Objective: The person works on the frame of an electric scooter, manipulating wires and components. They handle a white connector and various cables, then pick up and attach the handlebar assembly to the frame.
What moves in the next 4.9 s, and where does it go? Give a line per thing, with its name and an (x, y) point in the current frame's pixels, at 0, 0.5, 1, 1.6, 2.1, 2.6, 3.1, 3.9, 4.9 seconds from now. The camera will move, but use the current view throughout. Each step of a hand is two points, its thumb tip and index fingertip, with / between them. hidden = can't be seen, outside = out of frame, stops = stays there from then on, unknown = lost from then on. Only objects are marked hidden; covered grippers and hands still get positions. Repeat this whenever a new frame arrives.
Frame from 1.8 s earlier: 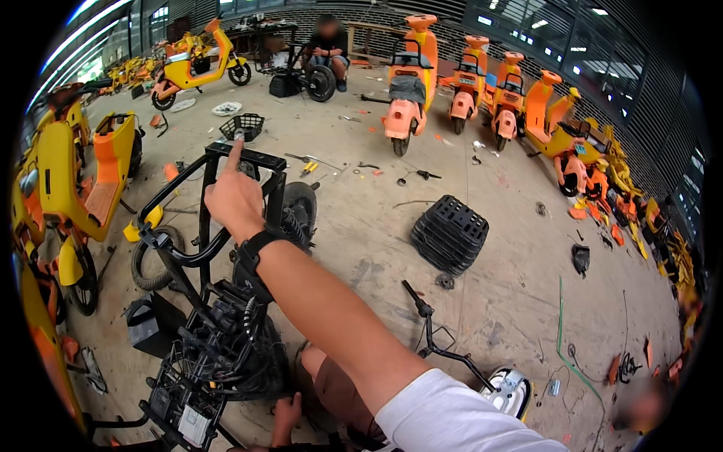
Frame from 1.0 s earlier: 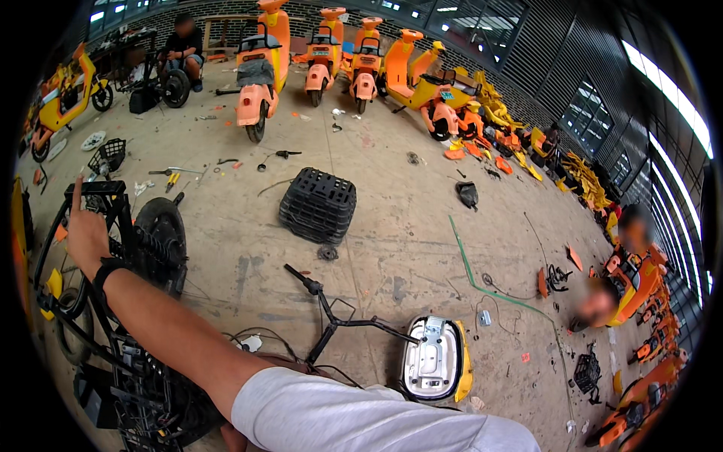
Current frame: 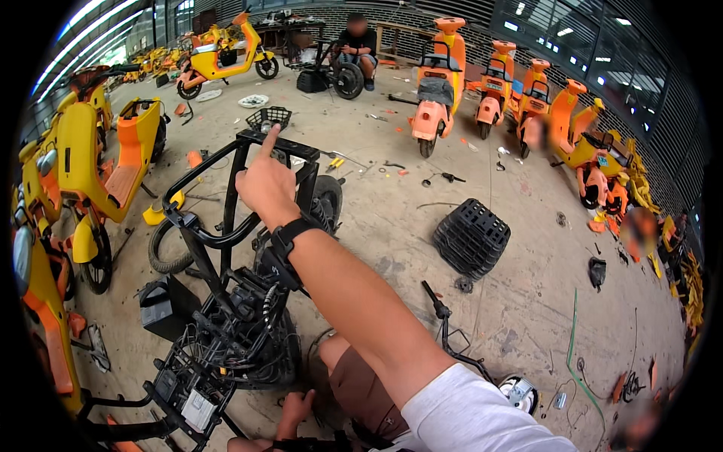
black cable with white connector: (346, 335) (334, 334) (331, 334) (326, 339) (307, 347) (305, 357) (305, 354) (305, 353) (314, 340)
left hand: (314, 391)/(305, 403) (319, 390)/(311, 402) (318, 394)/(311, 408) (274, 380)/(277, 389) (267, 376)/(256, 375) (279, 378)/(256, 372) (276, 382)/(259, 377) (274, 386)/(261, 383) (264, 381)/(274, 391)
right hand: (244, 178)/(283, 130) (249, 178)/(270, 143) (245, 173)/(259, 169) (246, 172)/(271, 129) (256, 167)/(271, 124) (246, 171)/(260, 138) (240, 176)/(252, 167) (241, 181)/(250, 176) (240, 186)/(249, 179)

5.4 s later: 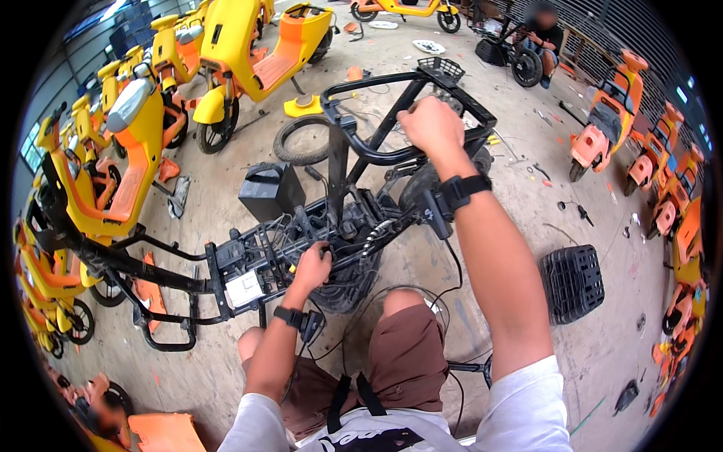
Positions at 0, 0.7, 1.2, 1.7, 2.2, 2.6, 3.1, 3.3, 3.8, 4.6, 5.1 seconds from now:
left hand: (325, 252)/(324, 248) (328, 261)/(331, 256) (337, 275)/(334, 265) (327, 263)/(319, 259) (321, 256)/(314, 247) (321, 257)/(314, 241) (373, 166)/(365, 169) (409, 115)/(403, 110) (398, 104)/(384, 106) (412, 121)/(398, 119) (418, 129)/(403, 132)
right hand: (404, 115)/(415, 117) (402, 116)/(409, 120) (403, 121)/(407, 123) (393, 118)/(394, 119) (381, 100)/(377, 104) (391, 103)/(386, 105) (414, 110)/(428, 97) (459, 81)/(491, 68) (614, 377)/(621, 379) outside (477, 373)/(500, 372)

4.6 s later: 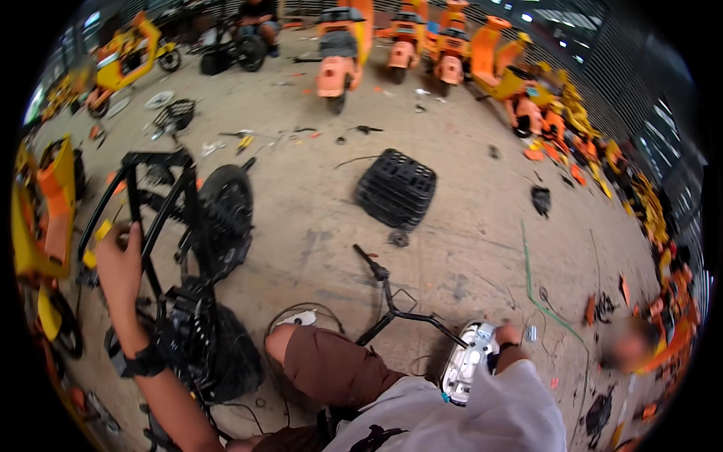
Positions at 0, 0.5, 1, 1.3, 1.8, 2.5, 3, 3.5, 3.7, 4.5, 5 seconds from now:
left hand: (128, 228)/(123, 233) (134, 233)/(131, 243) (130, 237)/(128, 250) (131, 237)/(129, 252) (133, 239)/(131, 256) (137, 237)/(135, 252) (137, 235)/(139, 240) (139, 236)/(139, 242) (134, 232)/(133, 247) stops
right hand: (497, 326)/(503, 322) (389, 317)/(404, 298) (387, 301)/(397, 289) (388, 301)/(400, 287) stops

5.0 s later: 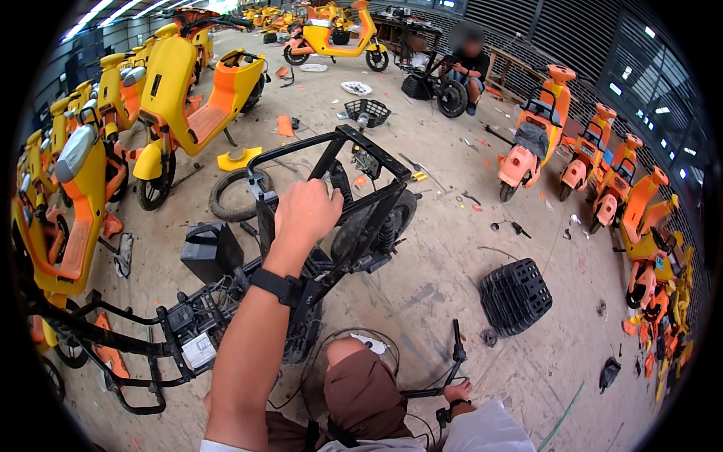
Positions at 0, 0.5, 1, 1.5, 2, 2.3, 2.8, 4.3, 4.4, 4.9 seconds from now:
left hand: (338, 193)/(323, 202) (337, 193)/(321, 202) (340, 192)/(323, 201) (339, 193)/(324, 203) (342, 194)/(327, 203) (337, 192)/(322, 201) (337, 193)/(323, 200) (340, 181)/(329, 188) (330, 180)/(323, 182) (239, 374)/(240, 369)
right hand: (449, 387)/(470, 378) (448, 387)/(469, 379) (447, 387)/(470, 379) (449, 384)/(468, 378) (453, 385)/(472, 379) (453, 382)/(468, 378) (454, 379)/(464, 378) (432, 281)/(422, 267) (393, 247)/(384, 230) (330, 190)/(337, 202)

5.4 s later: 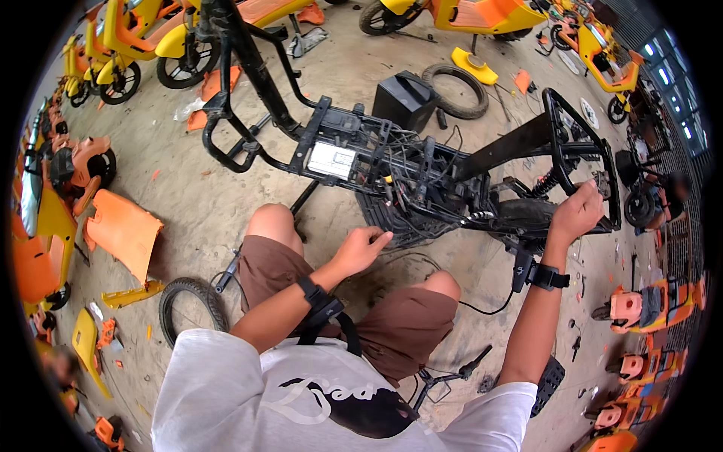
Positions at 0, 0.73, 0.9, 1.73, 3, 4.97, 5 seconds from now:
black handlebar assembly: (432, 382) (432, 382) (432, 382) (432, 382) (432, 382) outside outside
black cable with white connector: (407, 254) (403, 254) (418, 255) (455, 286) (442, 314) (452, 333) (454, 345)
left hand: (389, 234)/(380, 243) (354, 276)/(349, 280) (360, 261)/(359, 266) (312, 275)/(311, 273) (316, 233)/(326, 226) (294, 296)/(297, 297) (294, 294)/(296, 296)
right hand: (589, 181)/(577, 188) (587, 180)/(574, 187) (588, 180)/(577, 192) (560, 192)/(564, 185) outside outside outside

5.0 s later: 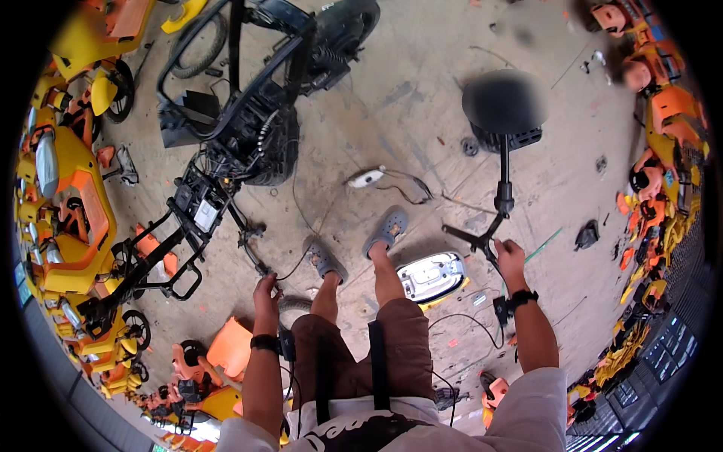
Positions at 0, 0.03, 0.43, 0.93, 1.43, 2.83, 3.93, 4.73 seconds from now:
black handlebar assembly: (497, 224) (504, 230) (581, 347) hidden hidden hidden (610, 383) (609, 295)
black cable with white connector: (365, 177) (377, 180) (448, 262) (469, 423) outside (591, 429) (550, 410) (530, 349)
left hand: (270, 279)/(274, 275) (271, 277)/(275, 273) (290, 273)/(294, 272) (257, 348)/(262, 328) unknown
right hand: (498, 242)/(501, 253) (505, 250)/(509, 260) (593, 340)/(589, 355) unknown

